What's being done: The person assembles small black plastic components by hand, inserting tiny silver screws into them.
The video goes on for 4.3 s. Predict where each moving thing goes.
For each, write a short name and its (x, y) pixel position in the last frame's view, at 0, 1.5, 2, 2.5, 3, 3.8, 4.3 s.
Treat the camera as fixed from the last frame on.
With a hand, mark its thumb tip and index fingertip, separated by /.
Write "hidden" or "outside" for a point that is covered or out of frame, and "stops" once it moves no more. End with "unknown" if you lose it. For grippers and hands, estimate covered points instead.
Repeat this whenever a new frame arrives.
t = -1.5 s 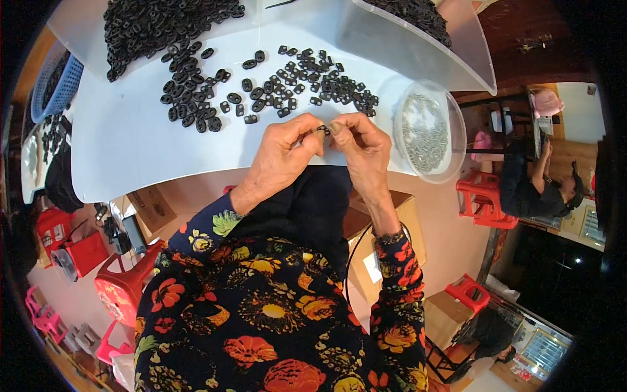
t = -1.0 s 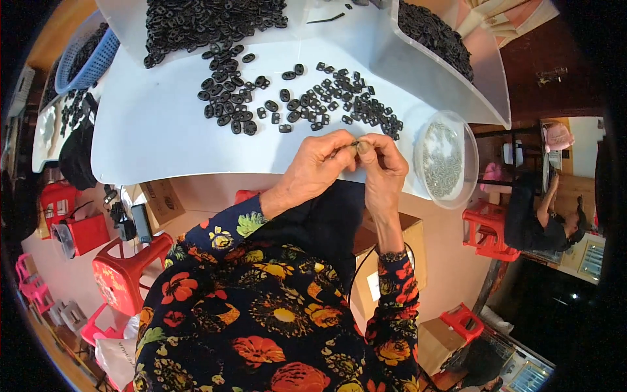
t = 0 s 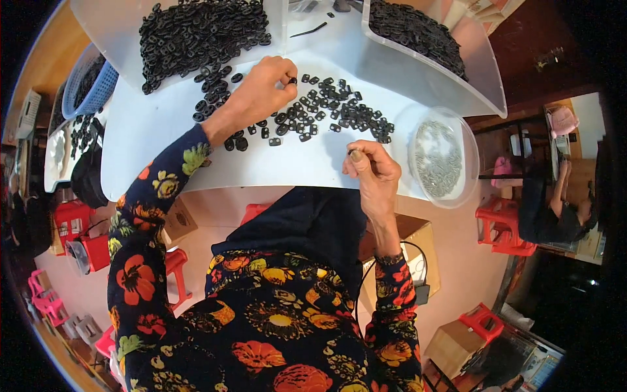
small black rectangular plastic piece: (351, 153) (351, 145) (342, 145) (337, 147) (337, 149) (335, 150) (342, 148)
black oval plastic frame: (292, 81) (339, 138) (342, 129) (340, 133) (341, 137) (339, 138) (347, 138)
left hand: (293, 86)/(292, 81) (333, 135)/(341, 135) (332, 125)/(338, 132) (332, 129)/(329, 140) (333, 133)/(323, 138) (335, 133)/(321, 138) (342, 136)/(331, 149)
right hand: (356, 153)/(350, 149) (358, 144)/(354, 132) (346, 147)/(353, 132) (341, 150)/(349, 131) (340, 152)/(347, 130) (340, 152)/(345, 131) (344, 148)/(352, 130)

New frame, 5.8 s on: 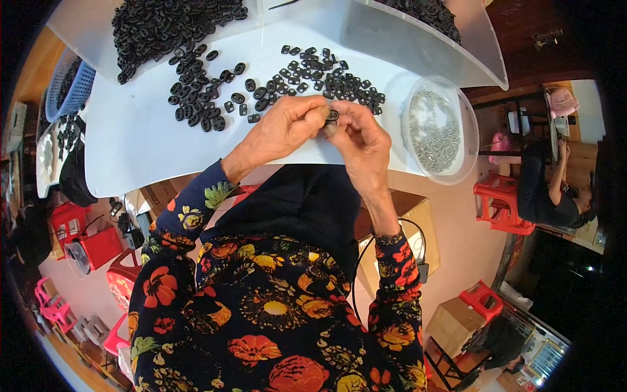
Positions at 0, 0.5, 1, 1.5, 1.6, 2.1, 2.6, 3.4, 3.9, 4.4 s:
small black rectangular plastic piece: (330, 120) (331, 123) (332, 124) (334, 125) (333, 125) (332, 122) (332, 115) (329, 117) (332, 107) hidden
right hand: (328, 129)/(333, 106) (320, 133)/(332, 116) (322, 131)/(335, 117) (325, 131)/(337, 117) (324, 130)/(336, 118) (325, 126)/(337, 117) (345, 114)/(336, 107) (335, 108)/(334, 119) (347, 101)/(337, 119) (342, 105)/(341, 119)

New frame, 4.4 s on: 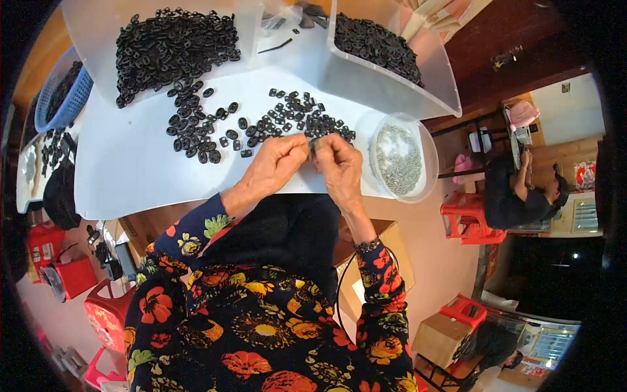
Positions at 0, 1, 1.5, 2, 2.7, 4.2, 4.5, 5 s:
small black rectangular plastic piece: (272, 92) (273, 91) (289, 114) (308, 144) (304, 156) (306, 165) stops
left hand: (306, 152)/(300, 162) (308, 181)/(303, 184) (290, 147)/(296, 162) (298, 140)/(309, 146) (299, 156)/(307, 155) (303, 165)/(308, 164) stops
right hand: (322, 140)/(321, 153) (279, 93)/(278, 83) (294, 108)/(294, 104) (321, 146)/(322, 142) (338, 155)/(339, 153) (398, 143)/(399, 144) (404, 142)/(405, 139) (324, 162)/(324, 157)

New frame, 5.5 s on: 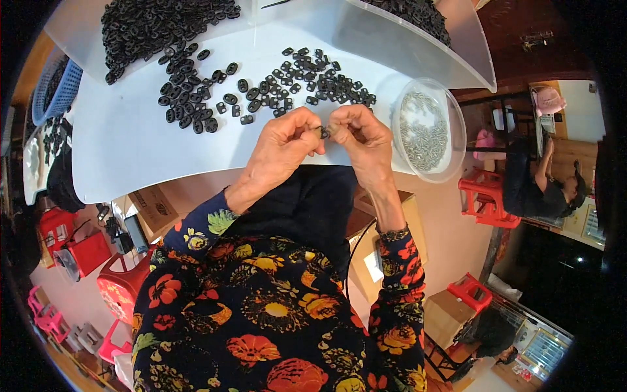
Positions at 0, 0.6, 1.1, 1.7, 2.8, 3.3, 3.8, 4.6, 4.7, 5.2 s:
small black rectangular plastic piece: (324, 132) (323, 134) (322, 130) (330, 129) (329, 125) (329, 121) (330, 120) (331, 121) (330, 120) (339, 114)
black oval plastic frame: (231, 69) (231, 69) (231, 69) (231, 69) (292, 88) (326, 105) (328, 104) (329, 105) (332, 106) (341, 106)
left hand: (317, 132)/(318, 135) (315, 138)/(320, 134) (315, 135)/(319, 132) (266, 96)/(266, 95) (288, 81)/(294, 83) (324, 98)/(328, 100) (324, 97)/(328, 98) (327, 100)/(332, 102) (328, 100)/(333, 101) (339, 102)/(343, 100)
right hand: (331, 127)/(334, 117) (330, 127)/(330, 129) (330, 121)/(329, 127) (330, 125)/(331, 127) (329, 126)/(326, 113) (333, 122)/(339, 103) (333, 120)/(341, 104) (334, 121)/(341, 104) (334, 121)/(341, 103) (342, 118)/(353, 101)

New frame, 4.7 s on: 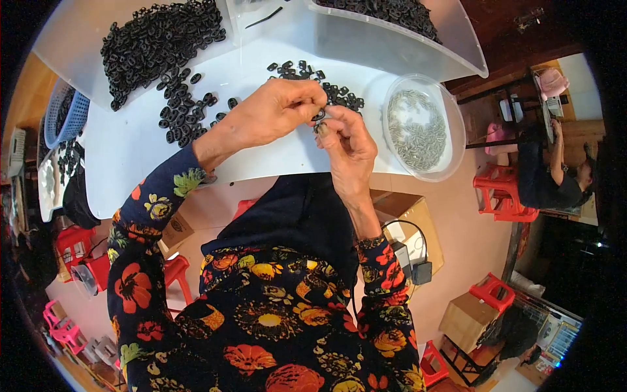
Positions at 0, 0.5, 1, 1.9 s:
small black rectangular plastic piece: (317, 128) (326, 121) stops
left hand: (313, 109)/(319, 109) (323, 109)/(328, 107) (315, 104)/(312, 117) (314, 112)/(310, 126)
right hand: (321, 129)/(326, 110) (329, 125)/(338, 107) (330, 124)/(340, 108) (323, 129)/(333, 109)

